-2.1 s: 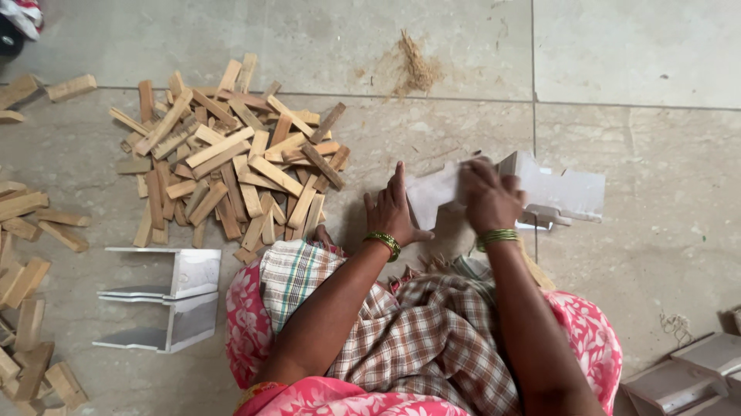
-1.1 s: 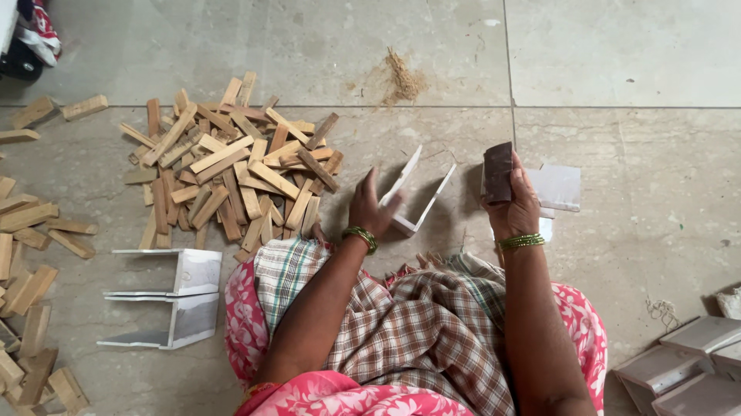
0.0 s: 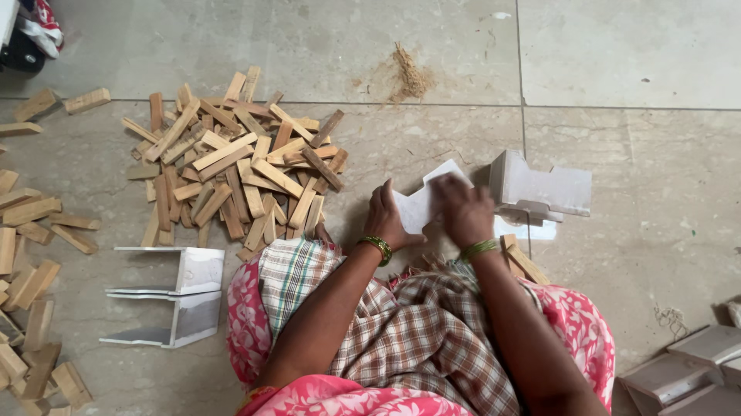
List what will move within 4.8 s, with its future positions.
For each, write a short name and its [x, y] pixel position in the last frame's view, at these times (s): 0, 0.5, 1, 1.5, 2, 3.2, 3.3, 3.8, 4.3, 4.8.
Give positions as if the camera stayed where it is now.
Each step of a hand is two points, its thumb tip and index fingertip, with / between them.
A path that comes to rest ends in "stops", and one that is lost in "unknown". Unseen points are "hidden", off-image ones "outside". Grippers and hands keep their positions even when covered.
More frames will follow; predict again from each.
white U-shaped notched wooden holder: [428, 199] [431, 197] [434, 193] [438, 192] [438, 191] [412, 203] [403, 197] [406, 211] [411, 209] [412, 195]
dark brown sandpaper block: [445, 191] [441, 191] [425, 200] [415, 206] [416, 205] [464, 174] [453, 176] [439, 198] [415, 207] [404, 223]
left hand: [425, 238]/[388, 175] [423, 236]/[392, 180] [424, 234]/[392, 178] [425, 236]/[393, 178] [425, 232]/[393, 178] [355, 189]/[384, 147] [361, 190]/[358, 145] [397, 209]/[391, 193] [427, 256]/[384, 197] [402, 243]/[373, 189]
right hand: [449, 211]/[436, 182] [443, 211]/[432, 192] [427, 210]/[416, 200] [424, 228]/[414, 214] [428, 224]/[417, 218] [461, 187]/[458, 168] [453, 193]/[449, 175] [448, 206]/[438, 192] [418, 226]/[415, 203] [409, 242]/[396, 227]

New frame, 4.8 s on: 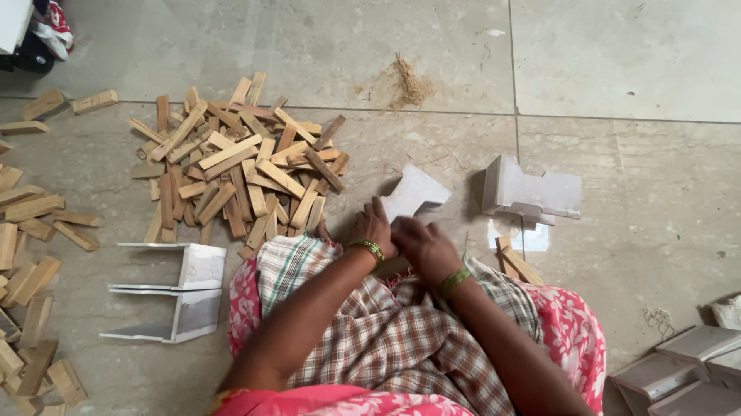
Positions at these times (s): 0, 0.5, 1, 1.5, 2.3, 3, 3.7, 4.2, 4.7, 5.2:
white U-shaped notched wooden holder: [410, 200] [416, 206] [415, 207] [414, 209] [407, 220] [412, 217] [411, 207] [411, 211] [416, 225] [414, 225]
dark brown sandpaper block: [402, 226] [402, 229] [431, 214] [431, 219] [441, 228] [432, 200] [435, 207] [440, 221] [443, 215] [444, 213]
left hand: [399, 246]/[371, 193] [396, 247]/[381, 193] [399, 253]/[382, 195] [414, 242]/[405, 184] [418, 243]/[416, 202] [416, 235]/[416, 197] [418, 227]/[413, 188] [419, 231]/[415, 191] [420, 245]/[421, 206] [417, 245]/[420, 206]
right hand: [406, 245]/[394, 230] [413, 252]/[400, 232] [427, 235]/[418, 222] [435, 238]/[431, 215] [441, 245]/[437, 224] [435, 218]/[430, 197] [438, 224]/[435, 203] [441, 237]/[440, 216] [441, 232]/[442, 213] [444, 231]/[444, 211]

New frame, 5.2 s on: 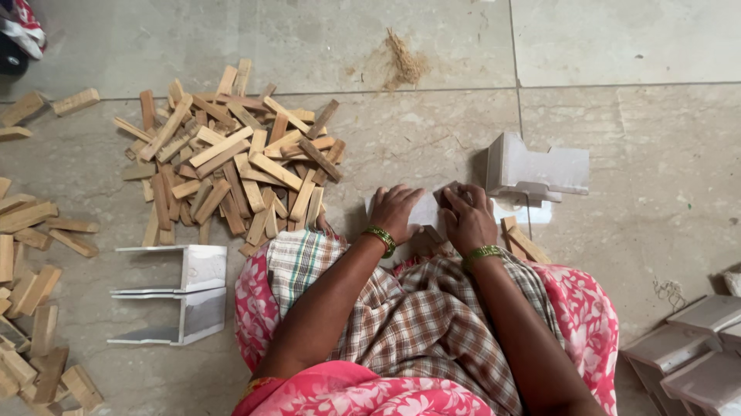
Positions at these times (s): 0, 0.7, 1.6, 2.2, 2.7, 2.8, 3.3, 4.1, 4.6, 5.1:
white U-shaped notched wooden holder: [417, 209] [418, 207] [395, 209] [422, 188] [434, 204] [429, 199] [431, 189] [421, 185] [395, 185] [386, 195]
dark brown sandpaper block: [447, 195] [447, 198] [441, 210] [443, 181] [457, 175] [437, 184] [418, 200] [421, 203] [449, 189] [409, 201]
left hand: [421, 229]/[422, 189] [420, 229]/[421, 188] [413, 224]/[411, 179] [419, 212]/[397, 172] [418, 220]/[411, 182] [422, 218]/[410, 182] [422, 218]/[409, 186] [423, 207]/[391, 179] [382, 210]/[361, 153] [395, 236]/[365, 157]
right hand: [447, 213]/[446, 193] [448, 213]/[450, 191] [436, 219]/[436, 196] [444, 198]/[441, 176] [457, 194]/[453, 170] [443, 208]/[434, 186] [434, 218]/[426, 196] [436, 218]/[427, 199] [459, 190]/[452, 175] [418, 209]/[410, 187]

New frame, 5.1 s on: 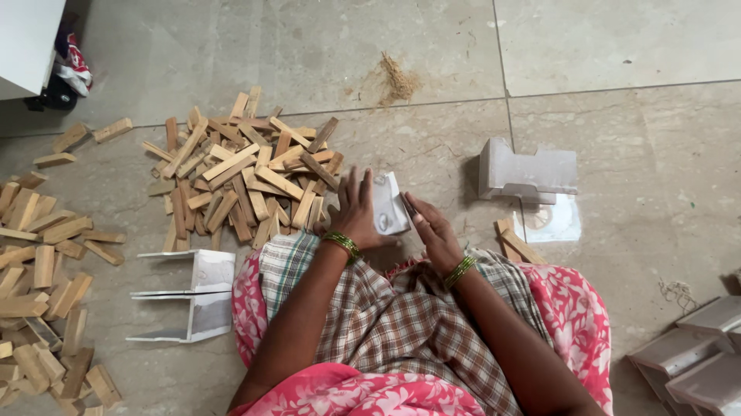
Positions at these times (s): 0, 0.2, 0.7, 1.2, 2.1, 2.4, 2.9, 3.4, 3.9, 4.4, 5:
white U-shaped notched wooden holder: [387, 205] [394, 199] [402, 206] [401, 204] [402, 206] [401, 207] [403, 204] [405, 201] [410, 198] [412, 194] [417, 203]
dark brown sandpaper block: [409, 209] [425, 195] [428, 202] [429, 200] [432, 198] [411, 196] [432, 198] [439, 201] [445, 201] [458, 197] [466, 191]
right hand: [417, 217]/[410, 196] [428, 201]/[423, 181] [432, 205]/[428, 190] [433, 200]/[428, 187] [434, 199]/[429, 183] [421, 213]/[411, 194] [435, 205]/[428, 194] [442, 208]/[436, 196] [447, 203]/[442, 193] [459, 200]/[458, 189] [466, 195]/[468, 176]

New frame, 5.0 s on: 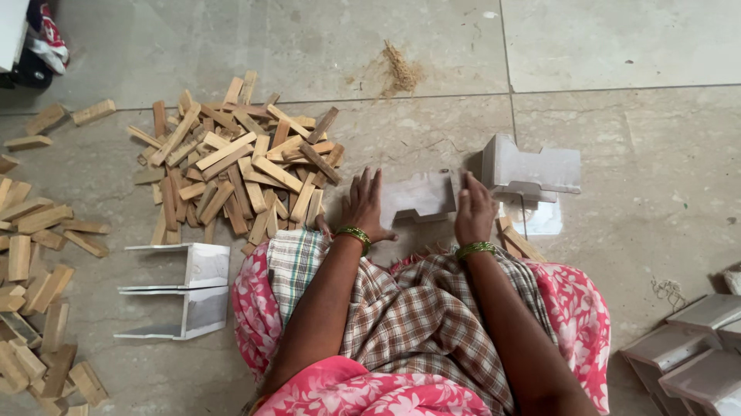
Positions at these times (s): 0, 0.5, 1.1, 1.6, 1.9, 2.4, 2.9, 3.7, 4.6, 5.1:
white U-shaped notched wooden holder: [415, 198] [408, 195] [384, 214] [385, 216] [386, 215] [386, 211] [386, 211] [385, 211] [382, 212] [390, 206]
dark brown sandpaper block: [464, 186] [449, 185] [414, 227] [419, 233] [410, 214] [416, 213] [414, 214] [413, 212] [426, 232] [449, 197]
left hand: [397, 240]/[376, 171] [376, 203]/[367, 161] [414, 245]/[379, 173] [407, 258]/[382, 177] [406, 257]/[382, 175] [406, 256]/[383, 174] [405, 253]/[384, 173] [402, 251]/[385, 173] [406, 257]/[385, 174] [427, 242]/[392, 176]
right hand: [464, 191]/[466, 172] [453, 192]/[453, 175] [426, 239]/[420, 217] [431, 249]/[419, 229] [416, 228]/[408, 207] [421, 230]/[407, 214] [417, 235]/[403, 215] [416, 232]/[403, 213] [437, 231]/[423, 220] [455, 193]/[451, 176]

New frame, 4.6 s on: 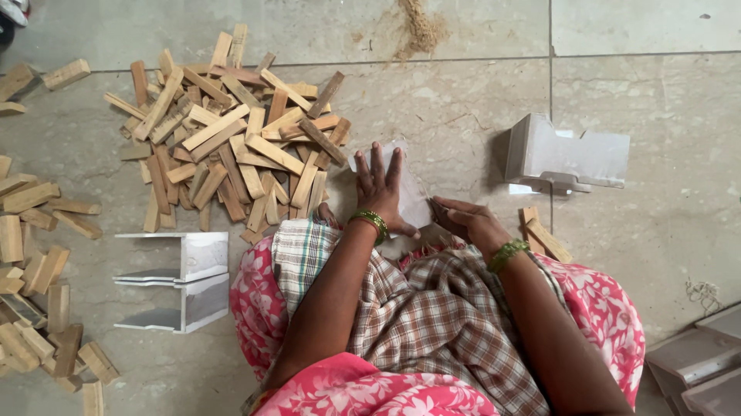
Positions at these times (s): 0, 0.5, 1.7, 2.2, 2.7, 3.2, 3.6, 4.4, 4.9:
white U-shaped notched wooden holder: [391, 191] [400, 184] [422, 199] [435, 182] [436, 156] [427, 150] [422, 160] stops
dark brown sandpaper block: [438, 213] [464, 173] [436, 166] [496, 151] [501, 147] [495, 147] [431, 208] stops
left hand: [415, 238]/[396, 148] [438, 224]/[404, 151] [406, 178]/[420, 156] [408, 181]/[437, 165] [400, 174]/[412, 135] [382, 161]/[394, 133] [406, 186]/[428, 167] [407, 182]/[432, 154] [409, 182]/[434, 155]
right hand: [450, 213]/[435, 200] [473, 170]/[469, 150] [441, 179]/[435, 161] [501, 158]/[522, 133] [509, 154]/[526, 131] [503, 155]/[514, 130] [431, 214]/[431, 203] [433, 206]/[430, 197] [438, 221]/[424, 212]

